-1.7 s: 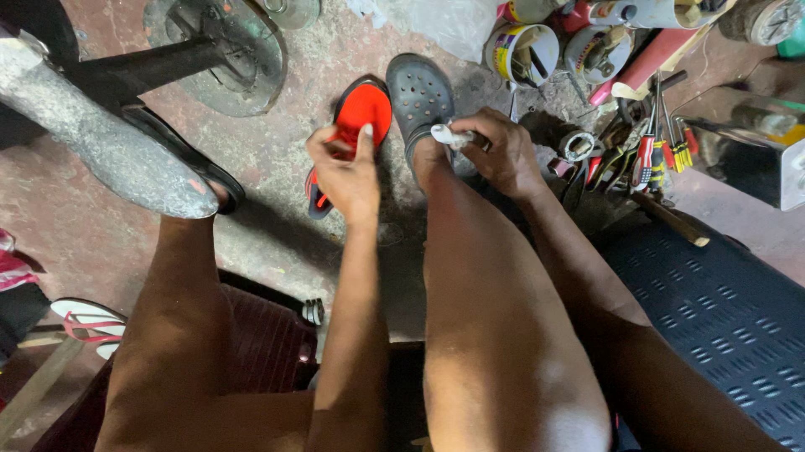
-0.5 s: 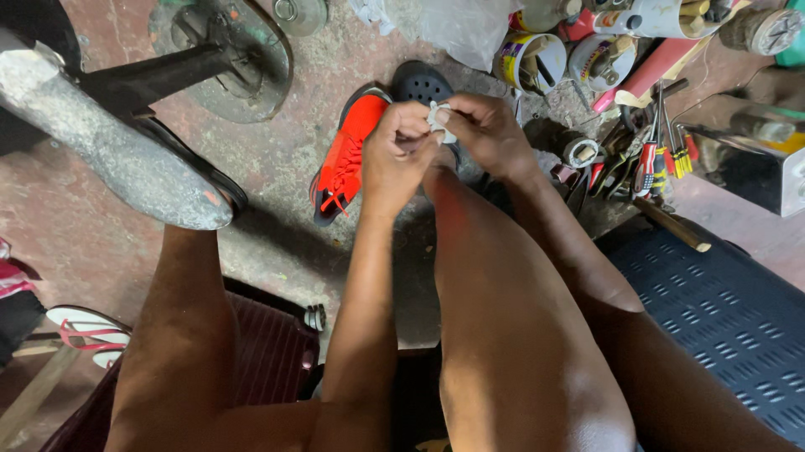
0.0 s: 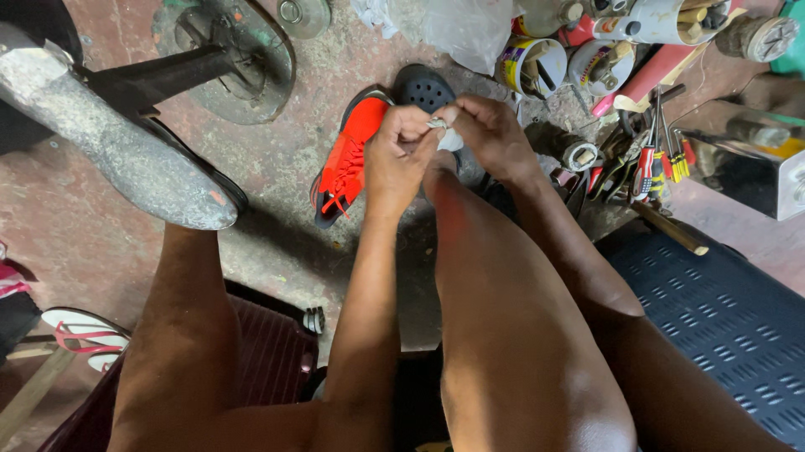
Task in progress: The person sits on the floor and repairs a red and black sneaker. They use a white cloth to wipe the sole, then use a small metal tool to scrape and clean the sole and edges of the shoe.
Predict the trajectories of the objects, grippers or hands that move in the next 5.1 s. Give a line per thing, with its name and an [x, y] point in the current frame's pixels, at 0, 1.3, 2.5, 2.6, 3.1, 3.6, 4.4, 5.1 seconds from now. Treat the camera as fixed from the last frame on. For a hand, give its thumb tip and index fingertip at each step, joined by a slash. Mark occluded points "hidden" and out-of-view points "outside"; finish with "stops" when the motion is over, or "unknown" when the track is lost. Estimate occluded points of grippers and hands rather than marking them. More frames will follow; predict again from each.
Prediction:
red and black sneaker: [351, 154] [351, 154] [351, 154] [351, 154] [351, 154] [351, 154] [358, 132] outside
white cloth: [447, 132] [457, 127] [365, 66] [369, 73] [356, 43] [439, 99] [496, 131] outside
clear glass bottle: [302, 16] outside [348, 116] [346, 122] [347, 92] [322, 13] outside outside
left hand: [441, 130]/[427, 122] [332, 29]/outside [364, 135]/[341, 101] [364, 141]/[340, 108] [362, 113]/[337, 75] [346, 26]/outside [382, 94]/[364, 110] [299, 395]/[296, 346]
right hand: [445, 115]/[442, 126] [467, 121]/[468, 118] [369, 54]/[362, 49] [369, 58]/[362, 57] [361, 40]/[356, 34] [456, 90]/[453, 79] [518, 126]/[514, 117] outside

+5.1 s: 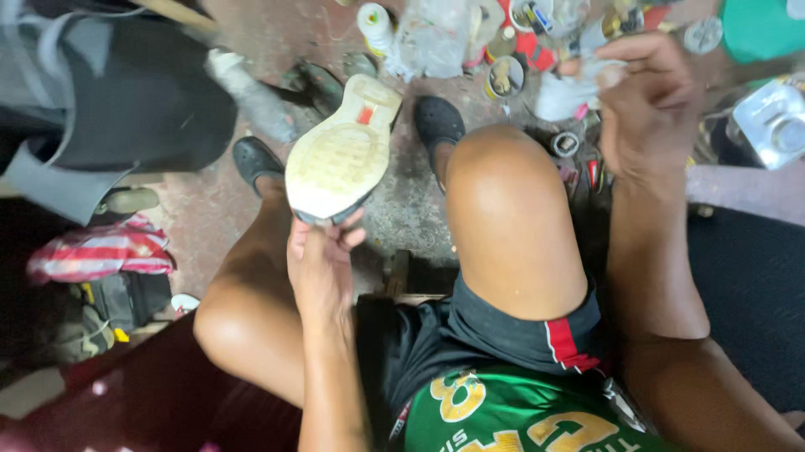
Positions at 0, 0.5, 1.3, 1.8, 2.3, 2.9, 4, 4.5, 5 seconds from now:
red and black sneaker: [342, 153] [379, 350] [311, 315] [288, 348] [281, 358] [277, 368] [248, 392] [239, 419] [249, 378]
white cloth: [572, 90] [517, 266] [362, 290] [358, 283] [335, 324] [339, 318] [350, 321] [340, 349] [373, 340]
left hand: [323, 218]/[325, 194] [404, 342]/[387, 289] [385, 316]/[385, 294] [364, 329]/[362, 301] [318, 299]/[362, 284] [312, 290]/[366, 273] [309, 305]/[360, 277] [331, 345]/[370, 312] [309, 320]/[358, 294]
right hand: [603, 80]/[610, 61] [538, 248]/[531, 232] [368, 294]/[361, 286] [367, 292]/[356, 288] [351, 320]/[330, 320] [353, 324]/[338, 321] [347, 310]/[335, 305] [344, 346]/[328, 336] [385, 337]/[366, 337]

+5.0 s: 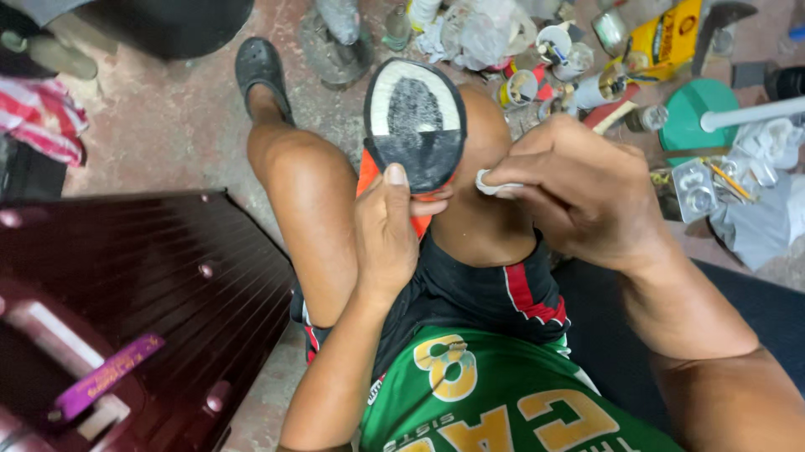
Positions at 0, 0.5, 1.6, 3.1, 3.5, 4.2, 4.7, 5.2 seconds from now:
red and black sneaker: [411, 132] [438, 168] [444, 138] [432, 161] [436, 154] [429, 146] [445, 139] [441, 148]
white cloth: [493, 186] [473, 196] [457, 193] [432, 150] [468, 134] [455, 164] [425, 195] [422, 175]
left hand: [394, 171]/[436, 175] [472, 215]/[456, 185] [429, 178]/[435, 169] [441, 209]/[437, 208] [428, 198]/[434, 174] [414, 198]/[417, 162] [431, 215]/[423, 155] [438, 222]/[436, 171]
right hand: [501, 190]/[495, 175] [486, 195]/[476, 178] [470, 197]/[459, 181] [459, 169]/[438, 142] [498, 157]/[481, 138] [469, 170]/[461, 159] [438, 197]/[423, 189] [443, 186]/[427, 171]

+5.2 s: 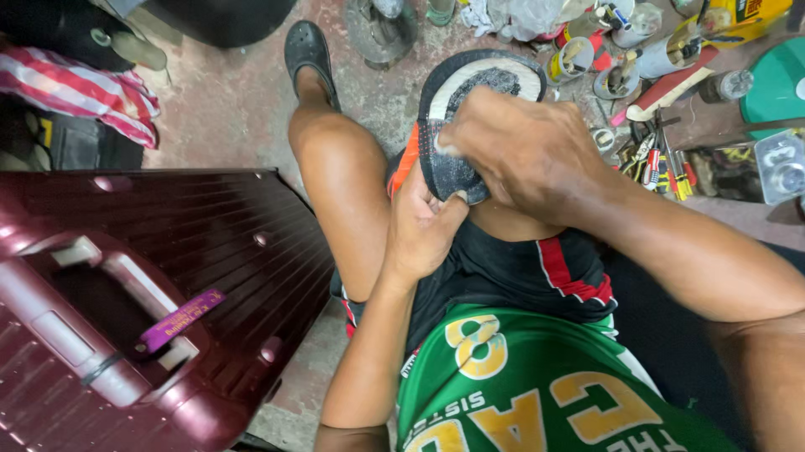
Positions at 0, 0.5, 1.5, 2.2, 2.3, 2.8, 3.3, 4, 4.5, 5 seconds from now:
red and black sneaker: [465, 119] [455, 127] [420, 132] [437, 134] [445, 109] [436, 243] [436, 140] [415, 127] stops
white cloth: [444, 144] [474, 191] [530, 204] hidden hidden hidden hidden hidden hidden hidden
small metal scraping tool: hidden hidden [570, 171] [568, 149] [577, 140] [649, 91] [480, 156] [442, 158] stops
left hand: [464, 196]/[461, 144] [456, 203]/[447, 148] [429, 154]/[428, 143] [464, 182]/[447, 152] [468, 169]/[460, 143] [461, 258]/[460, 213] [458, 197]/[460, 162] [447, 189]/[451, 155] stops
right hand: [464, 154]/[447, 138] [502, 189]/[490, 172] [566, 163]/[585, 159] [562, 154]/[564, 150] [567, 147]/[567, 143] [646, 109]/[623, 113] [500, 174]/[502, 168] [473, 168]/[487, 165] stops

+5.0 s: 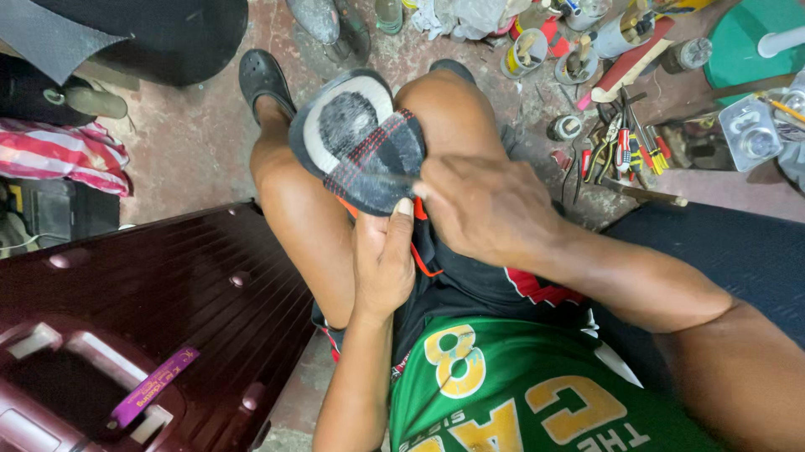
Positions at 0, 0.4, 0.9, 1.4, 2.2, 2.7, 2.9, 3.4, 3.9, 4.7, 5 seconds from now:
small metal scraping tool: [392, 180] [410, 144] [400, 179] [393, 173] [388, 141] [394, 170] [401, 135] [382, 179] [374, 161] [380, 190] [371, 193]
left hand: [408, 202]/[412, 169] [393, 202]/[406, 164] [391, 199]/[405, 169] [397, 202]/[405, 167] [390, 203]/[405, 168] [386, 199]/[397, 160] [386, 197]/[397, 162] [395, 198]/[407, 166] [401, 203]/[409, 167] [405, 201]/[423, 174] [404, 197]/[422, 179]
right hand: [428, 178]/[443, 170] [427, 168]/[449, 162] [424, 193]/[437, 180] [442, 201]/[378, 158] [446, 168]/[394, 134] [456, 188]/[407, 148] [448, 181]/[407, 135] [445, 195]/[380, 162] [445, 179]/[373, 152] [437, 188]/[372, 176] [432, 185]/[373, 172]

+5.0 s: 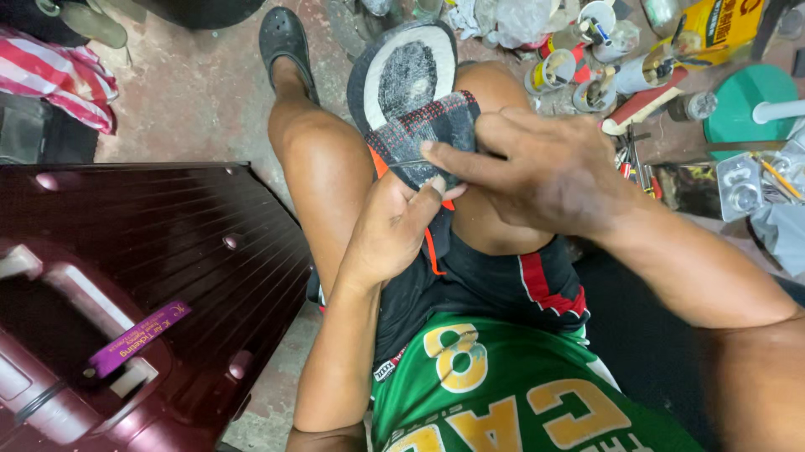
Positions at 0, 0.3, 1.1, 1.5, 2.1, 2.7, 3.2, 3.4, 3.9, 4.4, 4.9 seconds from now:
red and black sneaker: [410, 110] [391, 104] [408, 102] [404, 109] [402, 109] [400, 110] [394, 109] [390, 105] [391, 107] [393, 97] [386, 97]
small metal scraping tool: [413, 163] [406, 145] [413, 143] [401, 174] [427, 130] [432, 131] [426, 147] [427, 152] [410, 145] [409, 166] [442, 115]
left hand: [438, 176]/[458, 162] [427, 162]/[424, 134] [438, 173]/[438, 146] [435, 176]/[436, 151] [443, 179]/[446, 152] [393, 167]/[418, 137] [402, 174]/[424, 144] [402, 172]/[424, 138] [431, 175]/[436, 141] [429, 170]/[433, 138] [430, 165]/[428, 123]
right hand: [473, 167]/[422, 140] [451, 165]/[410, 130] [460, 165]/[407, 143] [460, 170]/[408, 150] [470, 156]/[429, 124] [465, 153]/[447, 119] [472, 159]/[438, 125] [463, 163]/[433, 128] [468, 165]/[413, 140] [470, 161]/[421, 148] [464, 144]/[459, 99]

